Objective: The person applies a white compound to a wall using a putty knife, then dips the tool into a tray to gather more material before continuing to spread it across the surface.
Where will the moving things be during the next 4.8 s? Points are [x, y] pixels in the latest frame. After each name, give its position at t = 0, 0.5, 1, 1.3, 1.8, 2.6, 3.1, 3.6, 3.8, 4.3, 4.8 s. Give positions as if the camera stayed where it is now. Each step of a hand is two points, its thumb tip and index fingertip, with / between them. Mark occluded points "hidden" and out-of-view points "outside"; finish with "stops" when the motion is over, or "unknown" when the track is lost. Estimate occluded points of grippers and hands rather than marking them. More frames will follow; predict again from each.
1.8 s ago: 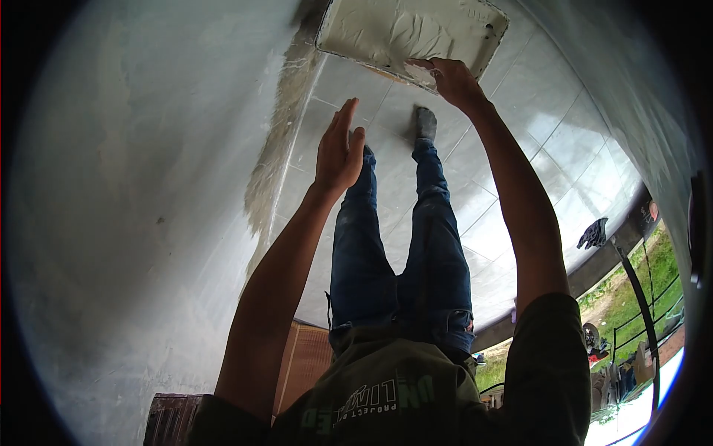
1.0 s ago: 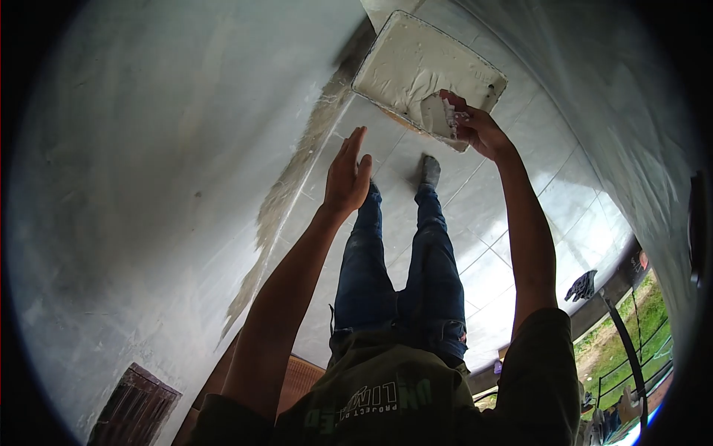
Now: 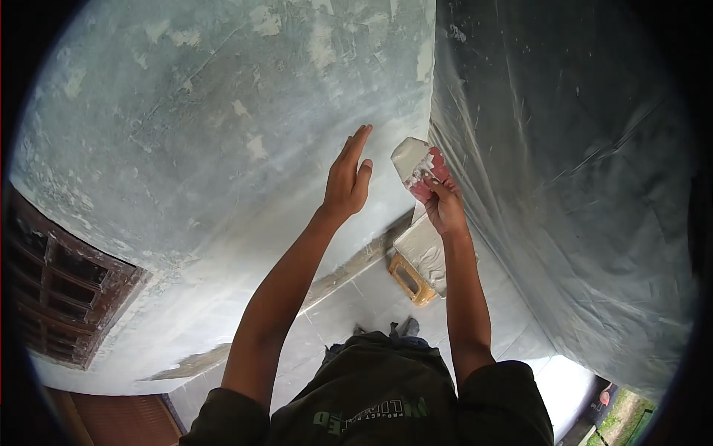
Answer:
red putty scraper: [421, 169] [391, 75] outside outside hidden hidden hidden hidden hidden hidden hidden
left hand: [362, 161]/[365, 126] [313, 70]/[306, 23] outside outside unknown
right hand: [423, 174]/[419, 158] [401, 83]/[392, 67] [388, 3]/outside outside unknown

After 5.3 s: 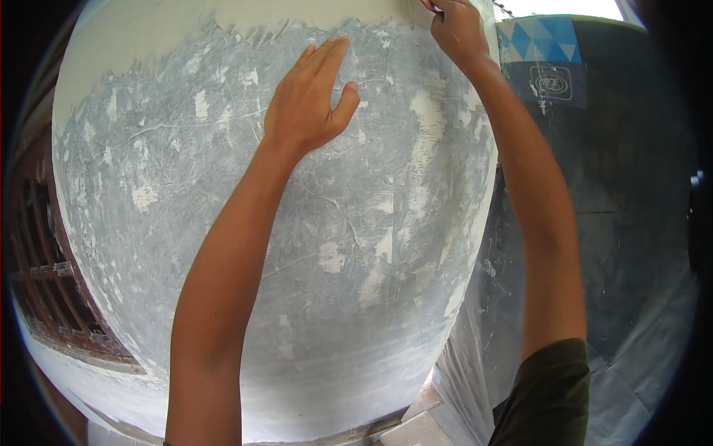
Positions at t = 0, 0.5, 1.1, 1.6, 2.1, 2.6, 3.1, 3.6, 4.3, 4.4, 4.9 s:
red putty scraper: [427, 4] [423, 4] [391, 7] [407, 7] [405, 7] [393, 10] [409, 5] [415, 6] [425, 43] [437, 17] [441, 20]
right hand: [440, 16]/[429, 7] [436, 10]/[428, 4] [412, 22]/[403, 16] [424, 15]/[413, 6] [424, 20]/[418, 16] [415, 24]/[405, 14] [427, 15]/[417, 7] [432, 18]/[425, 11] [443, 57]/[435, 49] [451, 38]/[443, 29] [454, 41]/[446, 33]

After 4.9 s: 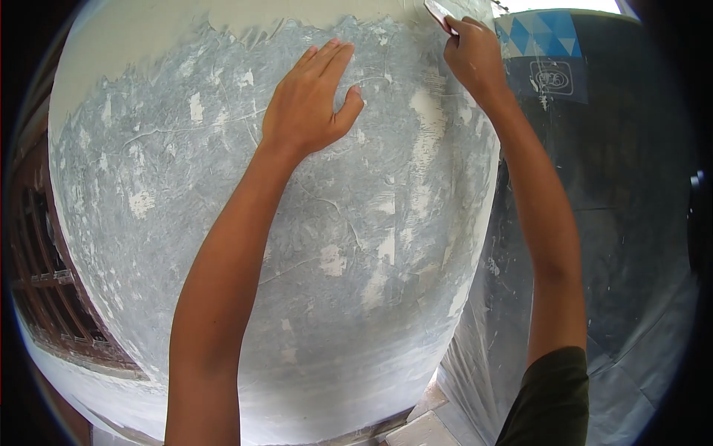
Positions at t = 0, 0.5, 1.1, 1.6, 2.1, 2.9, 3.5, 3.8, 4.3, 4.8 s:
red putty scraper: [439, 16] [417, 12] [411, 3] [424, 3] [432, 6] [416, 41] [441, 22] [434, 30] [420, 30] [405, 33]
right hand: [452, 37]/[444, 29] [430, 32]/[423, 27] [420, 11]/[412, 6] [431, 9]/[423, 5] [434, 9]/[427, 5] [433, 55]/[428, 48] [453, 42]/[445, 32] [446, 47]/[439, 37] [433, 52]/[426, 44] [422, 52]/[415, 44]

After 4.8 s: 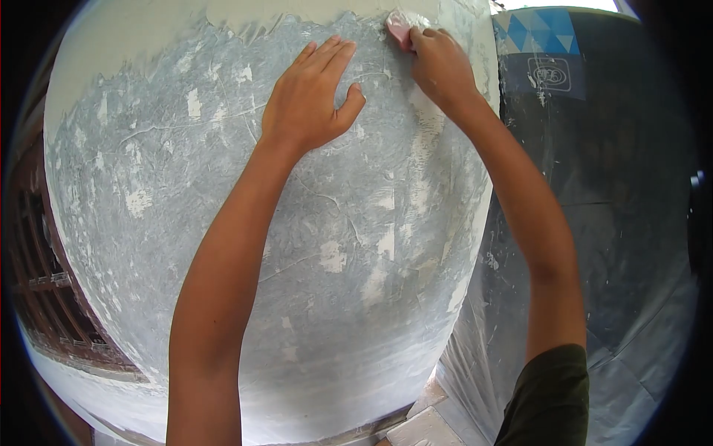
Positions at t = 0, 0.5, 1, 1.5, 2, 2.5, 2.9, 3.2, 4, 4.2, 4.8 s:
red putty scraper: [404, 29] [433, 40] [428, 31] [423, 25] [462, 207] [456, 380] [449, 420] [434, 437] outside outside outside
right hand: [421, 47]/[414, 39] [444, 58]/[439, 47] [443, 45]/[438, 38] [442, 46]/[434, 39] [468, 219]/[461, 209] [457, 389]/[455, 381] [448, 425]/[447, 420] [435, 443]/[434, 441] outside outside outside

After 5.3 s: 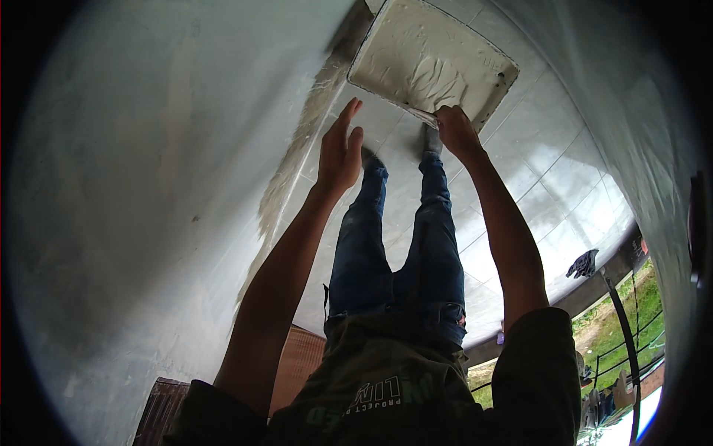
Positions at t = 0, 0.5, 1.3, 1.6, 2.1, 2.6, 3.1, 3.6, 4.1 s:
red putty scraper: [423, 116] [408, 96] [415, 97] [430, 98] [425, 100] [126, 68] hidden hidden hidden
right hand: [441, 121]/[436, 120] [424, 102]/[399, 89] [424, 94]/[411, 88] [440, 100]/[430, 94] [442, 99]/[426, 90] [223, 84]/[127, 11] unknown

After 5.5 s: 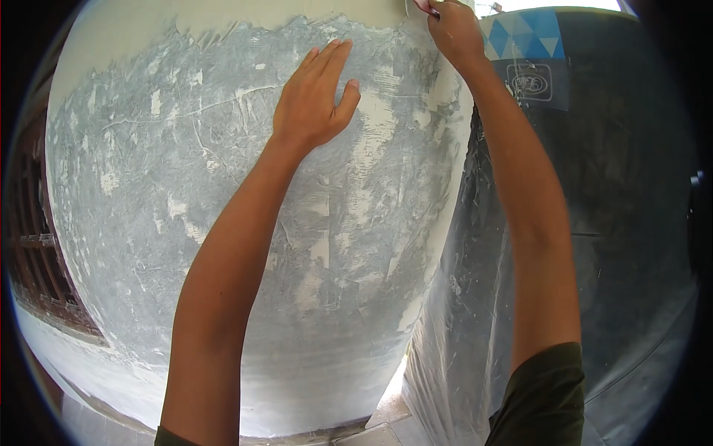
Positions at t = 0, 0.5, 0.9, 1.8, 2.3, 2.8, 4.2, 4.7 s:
red putty scraper: [423, 7] [417, 7] [407, 26] [421, 60] [410, 50] [403, 42] [419, 49] [425, 50]
right hand: [431, 17]/[431, 13] [425, 19]/[424, 14] [418, 47]/[419, 40] [434, 73]/[433, 58] [420, 66]/[421, 57] [416, 58]/[417, 50] [433, 64]/[433, 51] [436, 65]/[434, 52]

